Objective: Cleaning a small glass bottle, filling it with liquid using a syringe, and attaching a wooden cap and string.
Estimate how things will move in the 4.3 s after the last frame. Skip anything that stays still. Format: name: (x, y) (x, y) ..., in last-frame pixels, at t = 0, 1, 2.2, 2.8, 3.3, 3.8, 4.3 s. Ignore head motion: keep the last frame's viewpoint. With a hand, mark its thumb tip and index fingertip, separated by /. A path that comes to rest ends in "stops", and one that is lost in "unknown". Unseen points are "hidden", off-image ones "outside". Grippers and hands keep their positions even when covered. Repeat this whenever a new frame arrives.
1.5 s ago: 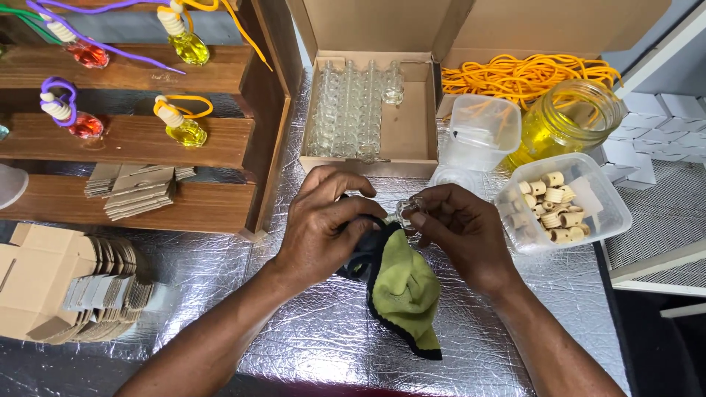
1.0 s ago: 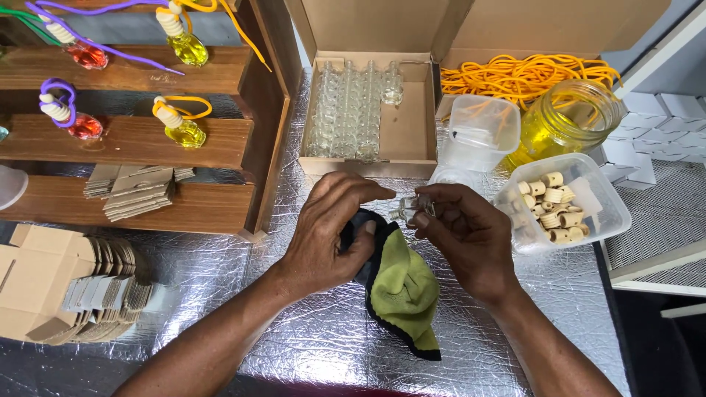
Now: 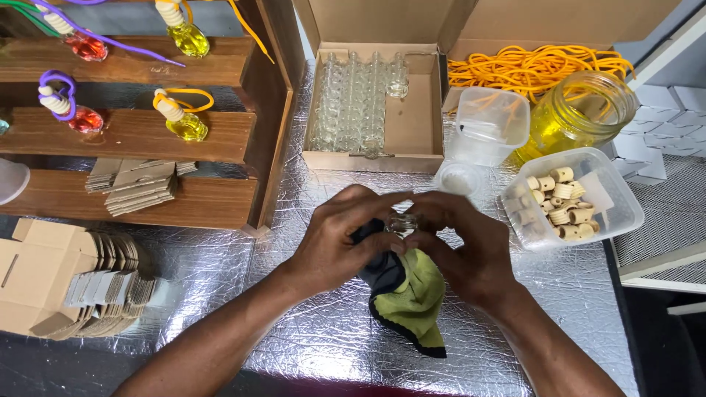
small clear glass bottle: (399, 225) (366, 197) (390, 224) (388, 235) (390, 227) (392, 219) (401, 221)
green and black cloth: (406, 291) (418, 263) (414, 275) (412, 272) (412, 267) (419, 268) (427, 269)
left hand: (407, 240)/(404, 196) (370, 198)/(361, 174) (400, 235)/(402, 200) (389, 211)/(384, 250) (381, 214)/(391, 237) (394, 221)/(392, 237) (402, 234)/(408, 207)
right hand: (408, 234)/(413, 201) (467, 198)/(451, 209) (418, 234)/(422, 244) (412, 230)/(425, 246) (415, 230)/(423, 248) (430, 215)/(429, 241) (436, 206)/(450, 244)

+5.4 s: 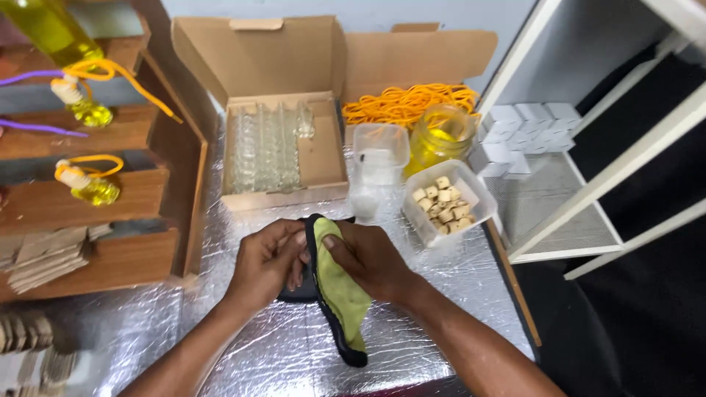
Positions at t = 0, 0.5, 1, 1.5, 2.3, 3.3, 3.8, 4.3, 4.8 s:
small clear glass bottle: hidden (309, 239) hidden hidden (307, 234) (282, 220) (298, 227) (310, 237) (296, 251)
green and black cloth: (335, 285) (344, 284) (338, 287) (342, 283) (342, 264) (321, 306) (292, 323) (249, 349) (175, 393)
left hand: (302, 237)/(312, 233) (311, 247)/(315, 228) (305, 227)/(304, 255) (311, 239)/(318, 272) (303, 227)/(311, 234) (278, 215)/(297, 225) (296, 218)/(310, 225) (318, 234)/(320, 232) (310, 244)/(322, 227)
right hand: (323, 236)/(342, 254) (337, 228)/(345, 253) (321, 238)/(341, 258) (331, 235)/(345, 252) (371, 199)/(357, 223) (328, 281)/(316, 262) unknown

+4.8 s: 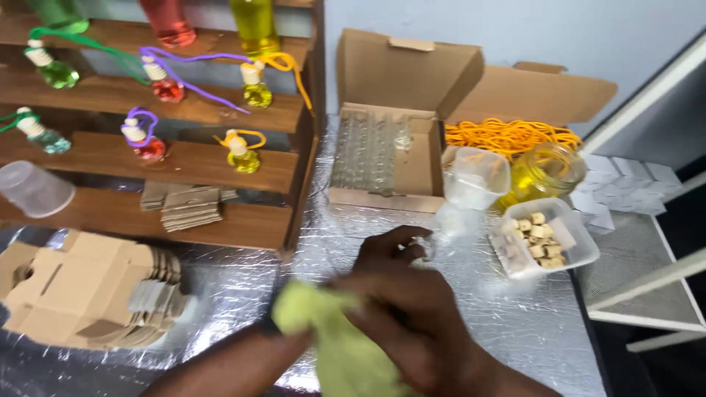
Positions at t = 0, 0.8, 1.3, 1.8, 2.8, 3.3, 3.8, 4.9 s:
small clear glass bottle: (422, 249) (439, 254) (433, 253) (420, 238) (459, 258) (459, 258) (459, 258) (423, 245)
green and black cloth: (342, 344) (252, 245) (275, 277) (275, 277) (275, 277) (275, 277) (275, 277) (280, 293)
plastic syringe: (470, 182) (470, 182) (470, 182) (496, 174) (575, 151) (579, 157) (598, 149) hidden
left hand: (425, 246)/(433, 233) (432, 256)/(429, 251) (425, 258)/(422, 251) (418, 246)/(418, 235) (330, 314)/(329, 292) (438, 239)/(437, 244) (542, 190)/(540, 176) (293, 313)/(293, 282)
right hand: (344, 303)/(313, 292) (328, 220)/(292, 170) (341, 236)/(322, 224) (469, 177)/(468, 171) (599, 154)/(581, 140) (591, 149)/(596, 148) (611, 139)/(621, 131) (425, 246)/(436, 239)

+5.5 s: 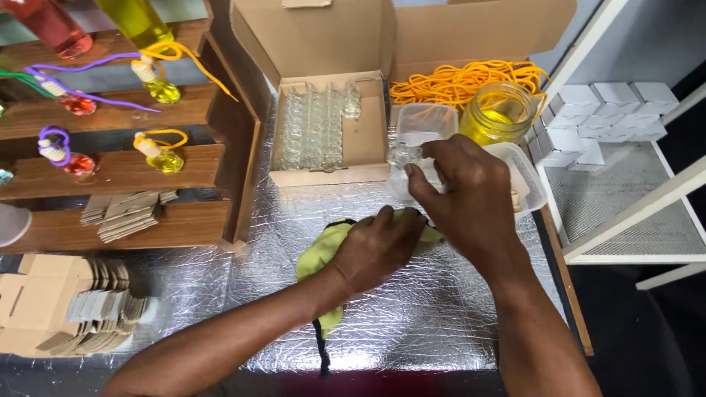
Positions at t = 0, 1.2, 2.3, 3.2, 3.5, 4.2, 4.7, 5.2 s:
small clear glass bottle: (402, 157) (378, 169) hidden hidden hidden hidden hidden hidden
green and black cloth: (336, 265) (247, 291) (201, 292) stops
plastic syringe: hidden (401, 186) (414, 147) (512, 92) (514, 93) (518, 94) (520, 95) (524, 85)
left hand: (408, 227)/(413, 230) (313, 262)/(335, 252) (369, 177)/(374, 173) (505, 104)/(509, 84) (507, 106)/(502, 101) (505, 99)/(502, 104) (504, 101)/(502, 102) (502, 105)/(500, 100)
right hand: (413, 166)/(422, 157) (385, 181)/(391, 169) (411, 163)/(410, 138) (515, 87)/(511, 81) (513, 94)/(516, 88) (516, 107)/(516, 100) (528, 93)/(527, 89) (529, 78)/(535, 79)

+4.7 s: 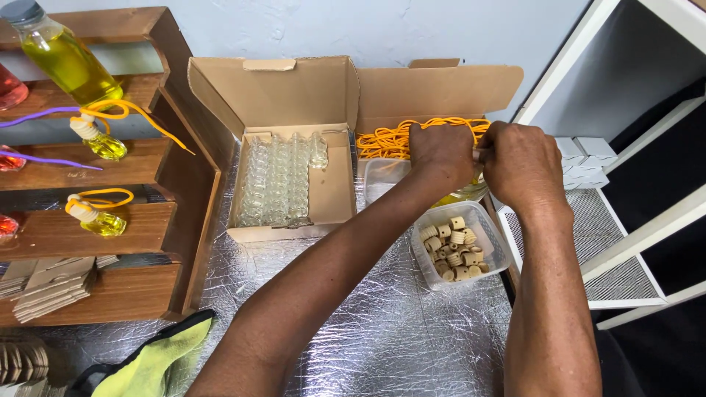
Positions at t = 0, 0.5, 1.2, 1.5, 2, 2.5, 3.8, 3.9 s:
small clear glass bottle: hidden hidden hidden hidden (334, 263) hidden (338, 301) (339, 300)
plastic syringe: (479, 153) (481, 145) (479, 133) (483, 131) (489, 128) (500, 136) (367, 242) (366, 245)
left hand: (465, 158)/(463, 158) (462, 162)/(461, 156) (478, 149)/(455, 131) (494, 142)/(460, 146) (457, 139)/(432, 153) (341, 275)/(321, 238) (348, 311)/(346, 288) (348, 311)/(346, 289)
right hand: (485, 154)/(485, 149) (486, 141)/(492, 142) (479, 158)/(476, 113) (481, 159)/(488, 95) (489, 160)/(500, 74) (495, 165)/(516, 77) (351, 261)/(396, 197) (351, 262)/(397, 197)

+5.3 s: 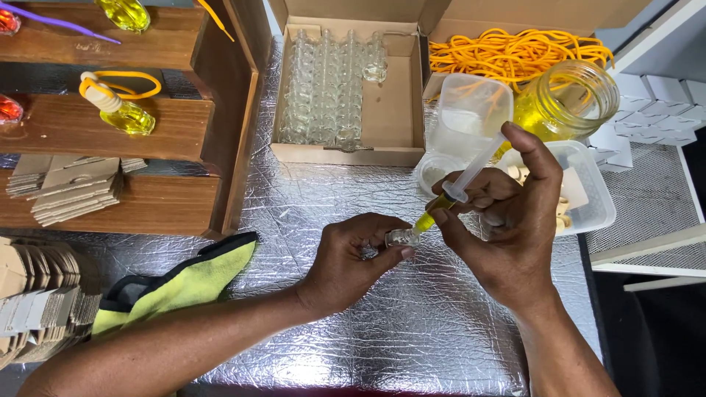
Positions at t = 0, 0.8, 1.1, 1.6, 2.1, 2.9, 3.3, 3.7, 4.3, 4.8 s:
right hand: (432, 211)/(507, 133) (443, 215)/(533, 147) (431, 228)/(512, 154) (428, 226)/(498, 153) (427, 225)/(495, 153) (428, 222)/(488, 148) (427, 221)/(486, 147) (428, 221)/(487, 148) (428, 221)/(484, 149) (428, 223)/(482, 151)

